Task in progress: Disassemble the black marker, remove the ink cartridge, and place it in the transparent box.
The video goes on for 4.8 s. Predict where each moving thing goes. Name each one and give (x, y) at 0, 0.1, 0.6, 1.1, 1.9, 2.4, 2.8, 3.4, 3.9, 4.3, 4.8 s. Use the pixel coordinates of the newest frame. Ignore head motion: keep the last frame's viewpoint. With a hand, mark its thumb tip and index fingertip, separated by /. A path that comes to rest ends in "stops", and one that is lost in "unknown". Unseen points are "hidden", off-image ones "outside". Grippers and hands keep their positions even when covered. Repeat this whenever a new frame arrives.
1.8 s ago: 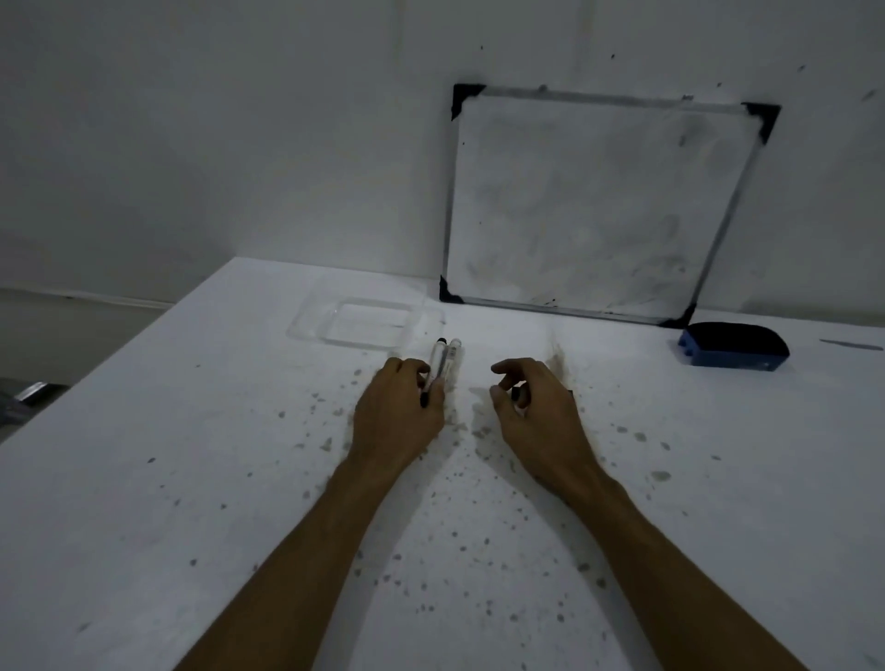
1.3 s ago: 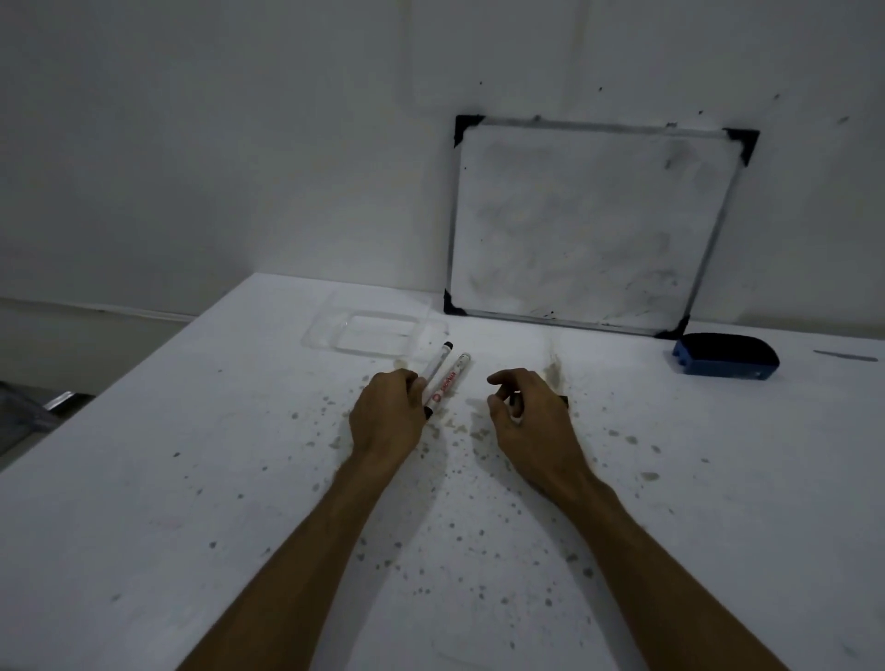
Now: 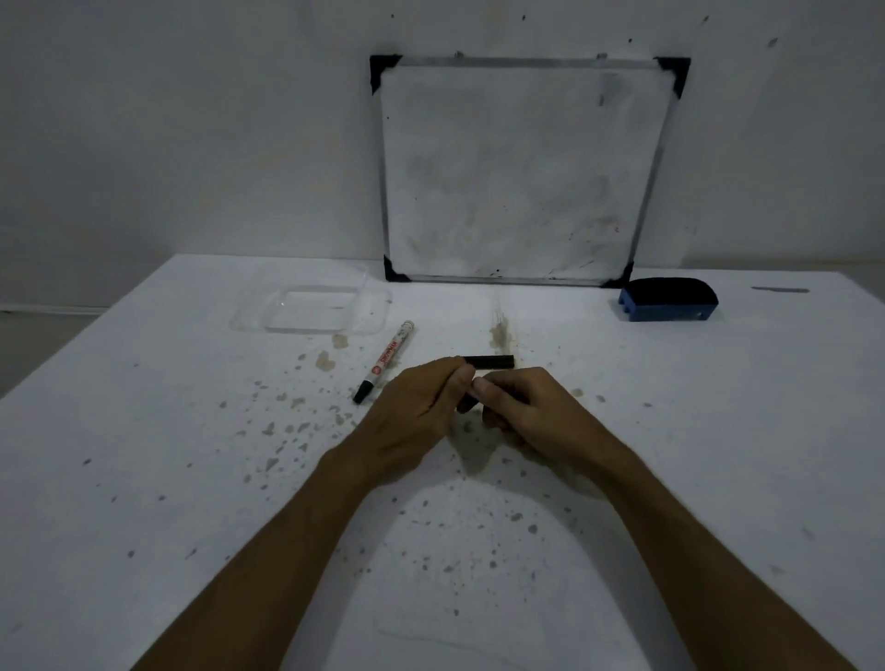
white marker with black cap: (484, 389) (486, 389) (490, 382) (497, 381) (500, 368) (509, 349) (530, 329) (463, 369) (510, 355) (513, 341) hidden
black marker end cap: hidden hidden hidden (454, 369) (446, 392) hidden hidden hidden hidden hidden hidden
greyish ink cartridge: hidden hidden hidden hidden hidden hidden hidden hidden (437, 394) (439, 371) (450, 380)
left hand: (466, 361)/(473, 397) (465, 355)/(488, 389) (467, 359)/(484, 391) (444, 344)/(452, 386) (463, 348)/(467, 345) (448, 347)/(459, 354) (442, 363)/(491, 370) (445, 365)/(489, 367) (459, 368)/(492, 375) (433, 364)/(454, 363) (441, 375)/(446, 379)
right hand: (472, 380)/(460, 403) (471, 384)/(467, 377) (475, 376)/(475, 392) (474, 370)/(477, 363) (481, 371)/(485, 351) (502, 338)/(494, 356) (524, 321)/(508, 338) (444, 377)/(447, 377) (499, 339)/(496, 349) (512, 347)/(502, 350) (461, 389)/(463, 361)

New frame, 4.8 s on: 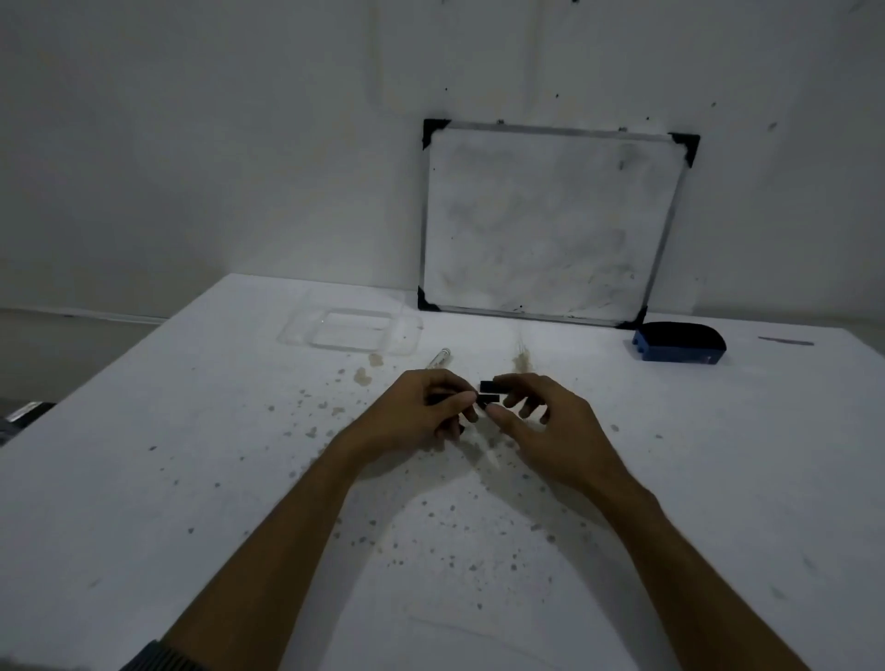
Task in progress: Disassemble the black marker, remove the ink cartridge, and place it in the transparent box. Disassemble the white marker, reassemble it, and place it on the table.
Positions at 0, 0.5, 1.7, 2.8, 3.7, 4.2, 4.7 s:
white marker with black cap: hidden hidden (500, 425) (478, 397) (465, 399) (473, 400) (473, 405)
greyish ink cartridge: (480, 398) (414, 354) (343, 330) stops
black ink cartridge: (495, 383) (495, 383) (495, 383) (495, 383) (506, 380) (525, 372) (518, 378)
left hand: (471, 393)/(475, 398) (334, 361)/(320, 372) (345, 372)/(323, 366) (460, 403)/(463, 380) (466, 396)/(475, 392) (469, 399)/(482, 387) (472, 404)/(486, 391)
right hand: (491, 406)/(493, 382) (440, 354)/(435, 345) (392, 312)/(390, 313) (518, 391)/(513, 391) (529, 382)/(532, 379) (553, 366)/(541, 358) (545, 369)/(535, 358)

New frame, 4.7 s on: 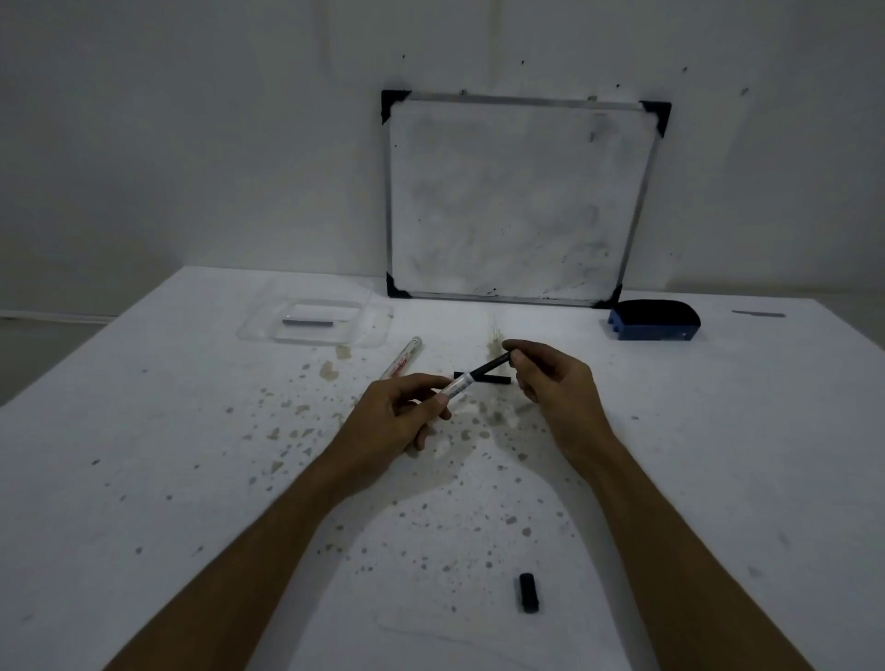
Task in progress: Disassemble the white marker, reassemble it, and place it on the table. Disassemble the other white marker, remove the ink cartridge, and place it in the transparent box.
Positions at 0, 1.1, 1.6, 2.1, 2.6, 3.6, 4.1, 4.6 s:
white marker with black cap: (442, 397) (461, 413) (464, 387) (468, 389) (460, 388) (585, 368) (612, 339) (609, 340)
black marker end cap: (528, 592) (511, 487) (497, 358) (501, 371) (492, 368) (562, 318) (599, 309) (593, 311)
left hand: (442, 395)/(456, 380) (464, 410)/(475, 406) (472, 385)/(479, 370) (467, 388)/(478, 374) (456, 383)/(469, 372) (563, 344)/(561, 346) (559, 392)/(535, 364) (533, 361)/(521, 341)
right hand: (518, 355)/(507, 344) (519, 497)/(505, 484) (505, 356)/(489, 359) (509, 363)/(497, 356) (500, 369)/(489, 357) (593, 386)/(597, 382) (614, 345)/(625, 352) (589, 368)/(605, 359)

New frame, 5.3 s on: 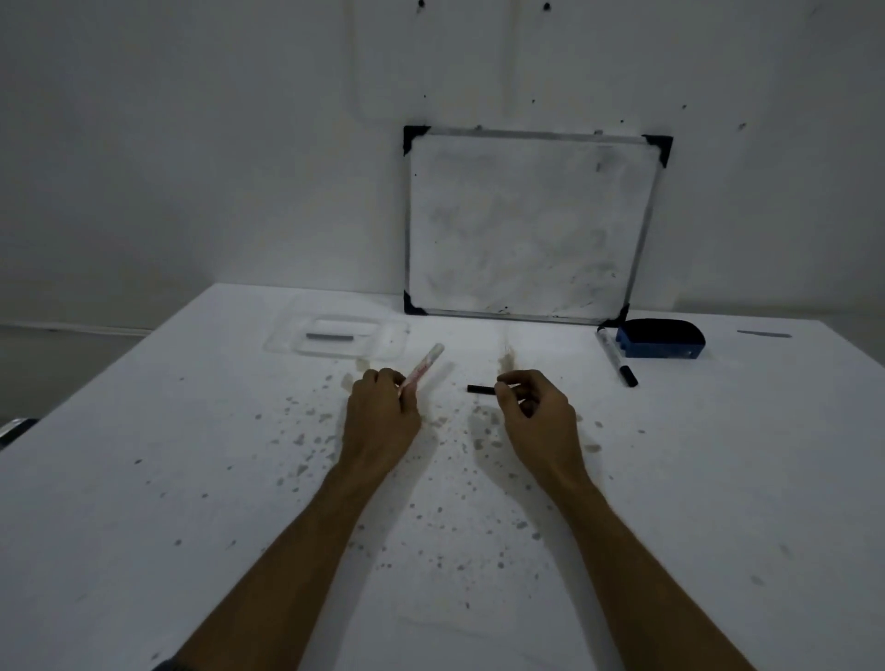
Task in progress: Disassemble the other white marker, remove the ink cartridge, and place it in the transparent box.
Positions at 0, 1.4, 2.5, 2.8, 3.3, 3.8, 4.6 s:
red-labelled marker: (419, 371) (492, 419) (489, 413) (501, 404) (450, 363) (445, 401) (506, 368)
left hand: (408, 383)/(402, 384) (486, 403)/(477, 428) (479, 399)/(486, 400) (487, 399)/(492, 388) (446, 357)/(463, 371) (436, 367)/(450, 384) (477, 395)/(474, 351)
right hand: (503, 383)/(501, 381) (514, 379)/(507, 419) (510, 376)/(506, 423) (524, 374)/(515, 409) (501, 379)/(510, 404) (485, 401)/(489, 398) (495, 373)/(481, 377)

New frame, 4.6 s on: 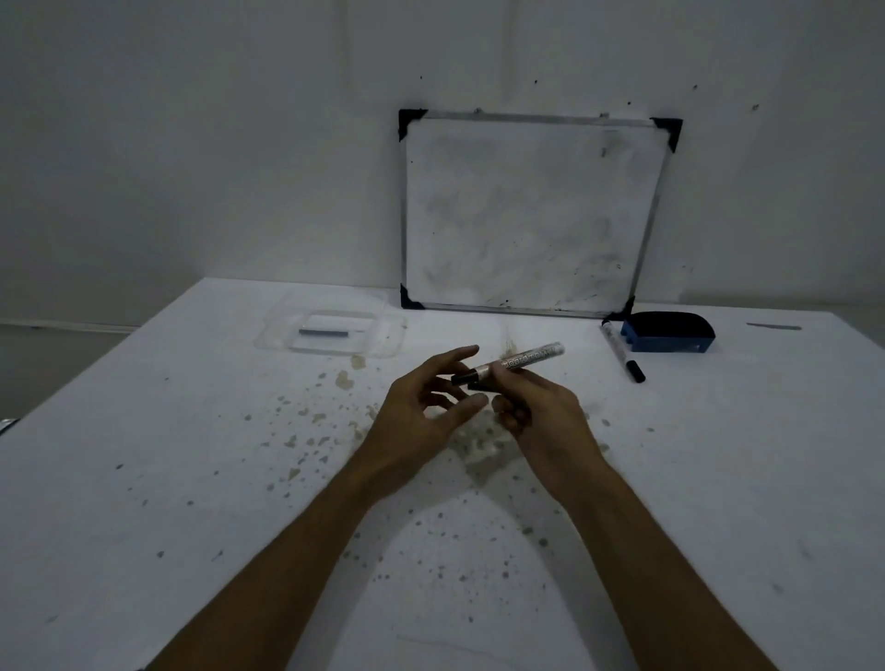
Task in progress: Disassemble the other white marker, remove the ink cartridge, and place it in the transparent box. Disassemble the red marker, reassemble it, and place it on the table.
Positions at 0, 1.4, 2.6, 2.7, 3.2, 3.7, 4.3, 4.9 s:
red-labelled marker: (509, 364) (478, 378) (429, 388) (429, 398) (416, 410) stops
black ink cartridge: hidden (534, 418) (483, 373) (481, 375) (455, 389) (333, 301) (332, 325) (332, 325)
left hand: (478, 393)/(474, 347) (494, 375)/(501, 381) (433, 388)/(426, 398) (433, 397)/(427, 391) (390, 373)/(377, 377) (328, 383)/(286, 360) (327, 383)/(287, 363) (419, 422)/(399, 400)
right hand: (497, 370)/(482, 374) (534, 368)/(497, 370) (502, 383)/(497, 371) (501, 385)/(495, 374) (469, 395)/(462, 382) (346, 302)/(345, 297) (343, 313)/(346, 308) (503, 414)/(498, 402)

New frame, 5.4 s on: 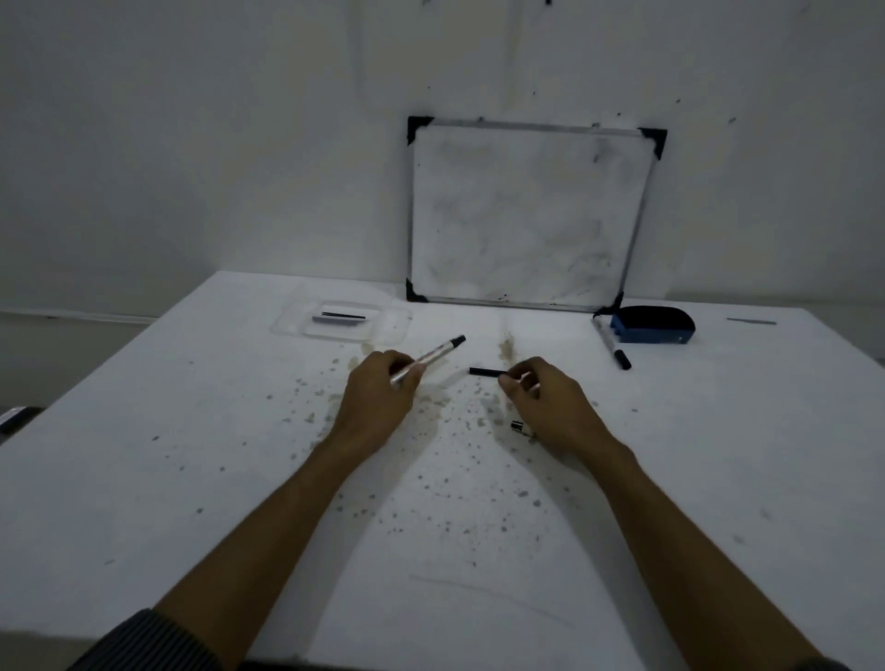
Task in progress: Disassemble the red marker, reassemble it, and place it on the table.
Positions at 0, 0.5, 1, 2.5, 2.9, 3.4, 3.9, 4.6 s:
red-labelled marker: (426, 360) (439, 334) (433, 382) (458, 393) (448, 400) (475, 389) (473, 394) (495, 383)
black ink cartridge: (491, 372) (502, 354) (490, 337) hidden hidden hidden hidden hidden
silvery white marker end cap: (521, 427) (521, 427) (521, 427) (523, 420) (505, 363) (498, 372) (496, 378) (498, 330)
left hand: (419, 364)/(414, 366) (423, 333)/(420, 335) (436, 333)/(453, 333) (482, 372)/(489, 384) (480, 369)/(482, 370) (490, 375)/(493, 373) (479, 379)/(489, 389) (497, 339)/(508, 348)
right hand: (501, 376)/(512, 373) (513, 362)/(512, 363) (507, 348)/(499, 346) (519, 424)/(529, 409) (516, 358)/(505, 351) (508, 369)/(498, 358) (506, 373)/(495, 366) (515, 372)/(534, 357)

